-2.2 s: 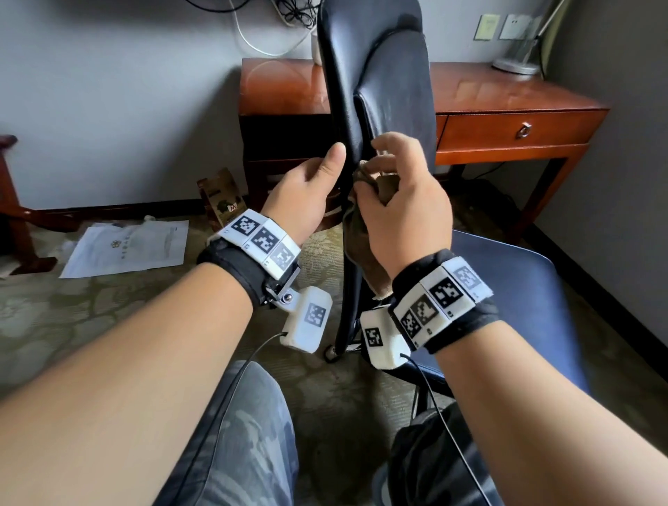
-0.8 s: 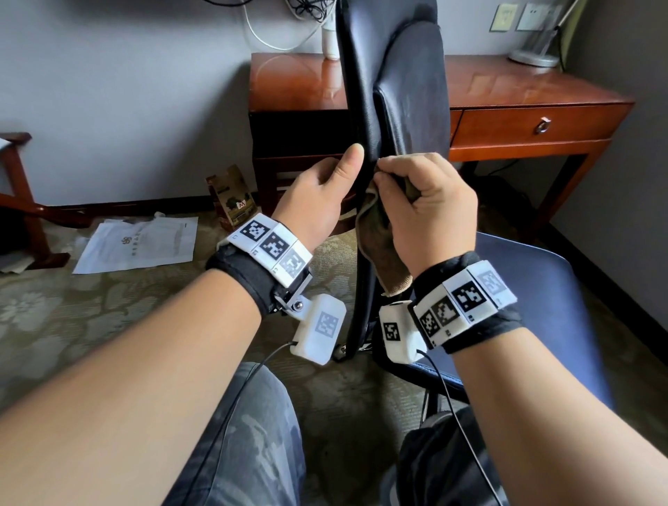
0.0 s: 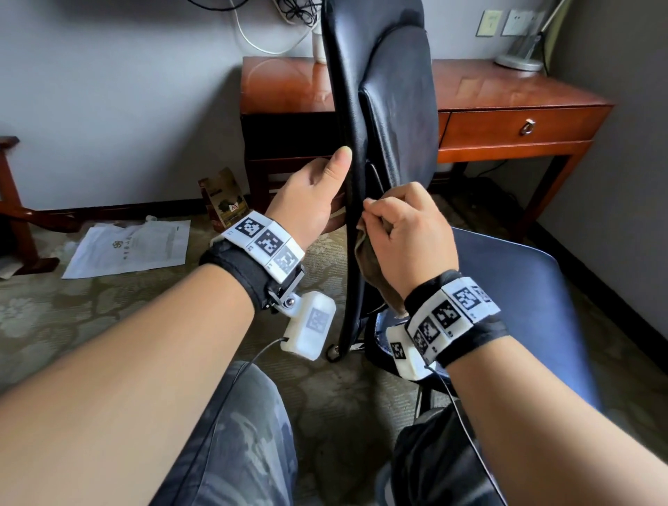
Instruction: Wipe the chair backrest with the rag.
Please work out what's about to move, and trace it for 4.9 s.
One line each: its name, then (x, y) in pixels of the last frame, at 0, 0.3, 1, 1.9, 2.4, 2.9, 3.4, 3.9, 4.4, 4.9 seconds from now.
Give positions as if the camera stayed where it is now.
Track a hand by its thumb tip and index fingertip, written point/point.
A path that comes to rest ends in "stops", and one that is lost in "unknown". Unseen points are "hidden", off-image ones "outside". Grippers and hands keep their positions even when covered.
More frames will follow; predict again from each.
olive-brown rag: (369, 259) (373, 236) (364, 244) (367, 224) (380, 234) (375, 234) (388, 257) (366, 264) (380, 270) (373, 301)
black leather swivel chair: (404, 146) (404, 131) (402, 147) (407, 147) (408, 126) (406, 129) (410, 145) (404, 160) (407, 158) (402, 167)
left hand: (348, 148)/(354, 166) (353, 140)/(357, 157) (344, 149)/(351, 165) (352, 154)/(356, 166) (347, 159)/(351, 177) (350, 165)/(353, 175) (362, 183)/(355, 177) (345, 193)/(348, 187) (348, 199)/(351, 187) (343, 205)/(346, 188)
right hand: (368, 206)/(365, 205) (373, 181)/(376, 173) (370, 201)/(366, 203) (370, 215)/(363, 208) (371, 180)/(371, 173) (375, 182)/(374, 174) (391, 205)/(398, 187) (369, 250)/(365, 248) (382, 218)/(382, 208) (367, 262)/(362, 260)

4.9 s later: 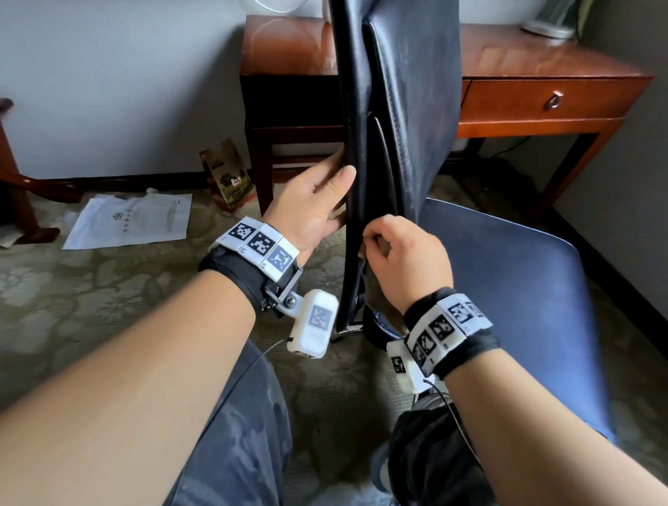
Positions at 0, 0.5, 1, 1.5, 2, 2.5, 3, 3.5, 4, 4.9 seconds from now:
olive-brown rag: (377, 282) (364, 273) (368, 292) (358, 270) (359, 304) (357, 297) (364, 303) (353, 305) (355, 297) (391, 321)
black leather swivel chair: (417, 130) (407, 150) (404, 161) (404, 179) (404, 181) (400, 188) (400, 190) (399, 190) (404, 191) (411, 157)
left hand: (348, 173)/(352, 155) (348, 199)/(351, 180) (347, 226)/(351, 211) (345, 232)/(348, 217) (341, 240)/(347, 229) (328, 228)/(343, 232) (345, 248)/(350, 235) (343, 255)/(351, 238) (344, 261)/(350, 243) (359, 200)/(362, 183)
right hand: (373, 239)/(367, 236) (372, 233)/(367, 229) (378, 245)/(376, 243) (368, 228)/(366, 236) (361, 279)/(359, 284) (359, 261)/(359, 261) (366, 261)/(366, 260) (354, 283)/(354, 286) (357, 281)/(357, 281) (392, 275)/(394, 279)

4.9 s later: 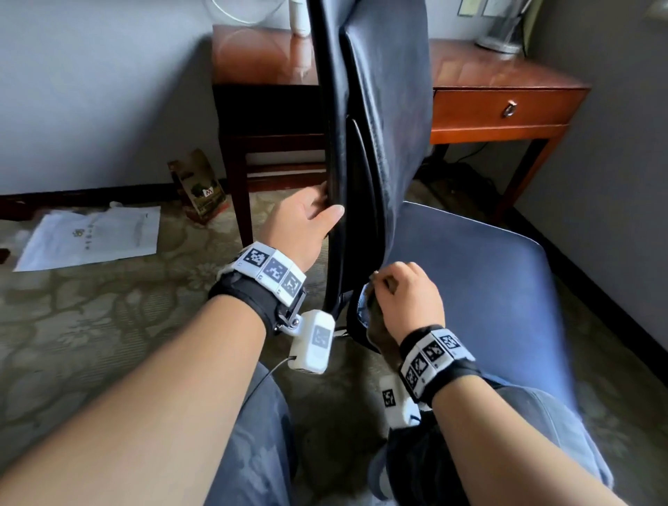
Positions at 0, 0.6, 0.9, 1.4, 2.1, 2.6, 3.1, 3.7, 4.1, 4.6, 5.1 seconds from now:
olive-brown rag: (379, 321) (374, 232) (378, 235) (363, 323) (352, 333) (379, 288) (377, 272) (353, 325) (334, 321) (350, 324) (334, 326)
black leather swivel chair: (391, 162) (398, 133) (396, 128) (386, 176) (387, 202) (392, 201) (389, 185) (386, 197) (382, 207) (385, 209) (382, 213)
left hand: (344, 204)/(345, 188) (338, 140)/(337, 147) (337, 153)/(343, 139) (341, 213)/(345, 214) (340, 252)/(342, 277) (345, 258)/(346, 263) (332, 248)/(339, 241) (337, 260)/(334, 275) stops
right hand: (377, 276)/(379, 280) (373, 203)/(381, 199) (377, 188)/(392, 183) (372, 287)/(383, 287) (360, 290)/(376, 294) (385, 243)/(407, 250) (383, 229)/(406, 239) (364, 298)/(377, 297) (349, 286)/(367, 294) (366, 292)/(380, 293) (348, 291)/(365, 293)

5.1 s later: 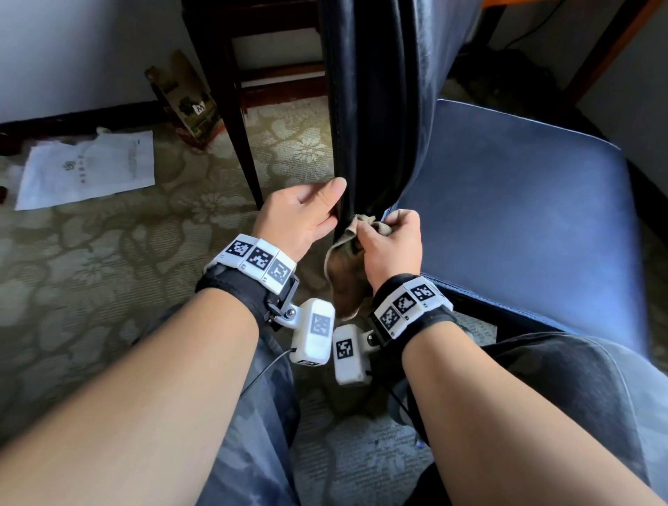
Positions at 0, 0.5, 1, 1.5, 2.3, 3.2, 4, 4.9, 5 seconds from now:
olive-brown rag: (349, 264) (362, 271) (349, 271) (348, 275) (347, 284) (359, 266) (348, 258) (356, 304) (346, 291)
black leather swivel chair: (415, 99) (420, 96) (421, 94) (420, 100) (416, 113) (414, 122) (416, 116) (415, 122) (417, 129)
left hand: (346, 179)/(346, 201) (345, 185)/(344, 212) (346, 184)/(349, 199) (346, 184)/(346, 202) (339, 184)/(342, 200) (340, 176)/(325, 193) (340, 179)/(333, 202) (332, 190)/(332, 194) (331, 190)/(333, 195)
right hand: (365, 220)/(387, 222) (377, 232)/(395, 220) (367, 234)/(375, 229) (366, 231)/(375, 228) (363, 246)/(368, 242) (385, 228)/(391, 224) (366, 214)/(373, 212) (362, 274)/(366, 269) (354, 260)/(360, 256)

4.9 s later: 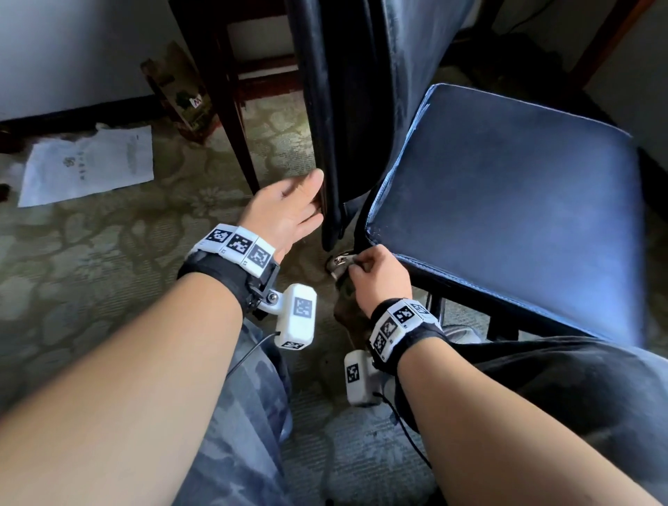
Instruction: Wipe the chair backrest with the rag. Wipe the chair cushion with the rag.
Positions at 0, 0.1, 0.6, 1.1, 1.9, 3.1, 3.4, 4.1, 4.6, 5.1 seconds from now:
olive-brown rag: (348, 294) (337, 281) (332, 273) (363, 295) (402, 235) (389, 237) (392, 240) (393, 301) (490, 293) (495, 275)
black leather swivel chair: (402, 104) (403, 112) (399, 109) (422, 107) (455, 129) (456, 135) (453, 138) (469, 117) stops
left hand: (318, 176)/(320, 181) (317, 177)/(320, 183) (312, 167)/(319, 178) (335, 196)/(340, 197) (381, 184)/(393, 188) (348, 246)/(369, 192) (354, 247)/(369, 188) (376, 250)/(361, 212) (513, 317)/(498, 275) (511, 271)/(512, 244)
right hand: (354, 264)/(358, 259) (345, 249)/(350, 246) (334, 282)/(334, 277) (376, 264)/(377, 259) (414, 236)/(408, 226) (403, 261)/(384, 235) (407, 273)/(386, 246) (404, 294)/(384, 279) (493, 253)/(501, 242) (528, 245)/(516, 242)

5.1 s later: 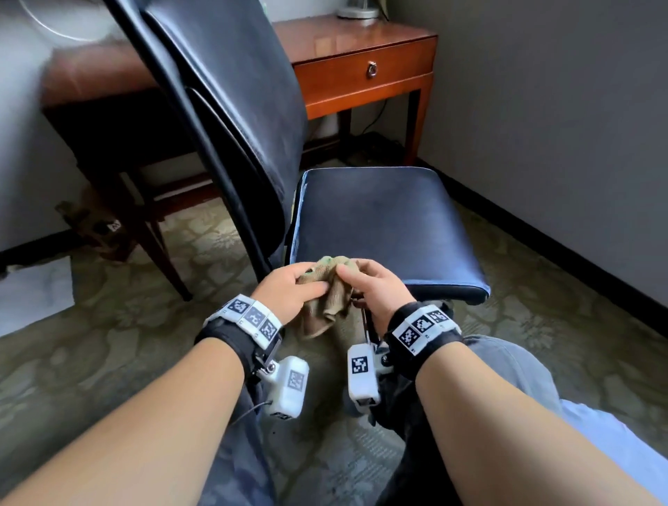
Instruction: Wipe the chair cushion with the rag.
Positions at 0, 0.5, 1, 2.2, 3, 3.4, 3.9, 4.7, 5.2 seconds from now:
olive-brown rag: (328, 294) (321, 313) (307, 292) (298, 292) (297, 286) (316, 294) (320, 290) (294, 307) (320, 289)
black leather swivel chair: (297, 183) (297, 183) (297, 183) (297, 183) (297, 183) (297, 183) (297, 183) (298, 217) (298, 216)
left hand: (331, 288)/(333, 272) (310, 316)/(303, 300) (287, 310)/(295, 275) (289, 289)/(291, 290) (280, 307)/(295, 280) (284, 307)/(294, 275) (293, 313)/(302, 280) (273, 309)/(280, 279) (296, 307)/(305, 274)
right hand: (338, 270)/(339, 270) (315, 292)/(335, 284) (300, 277)/(309, 269) (292, 301)/(297, 279) (297, 278)/(303, 270) (314, 277)/(318, 274) (318, 289)/(317, 278) (294, 314)/(290, 301) (316, 290)/(319, 277)

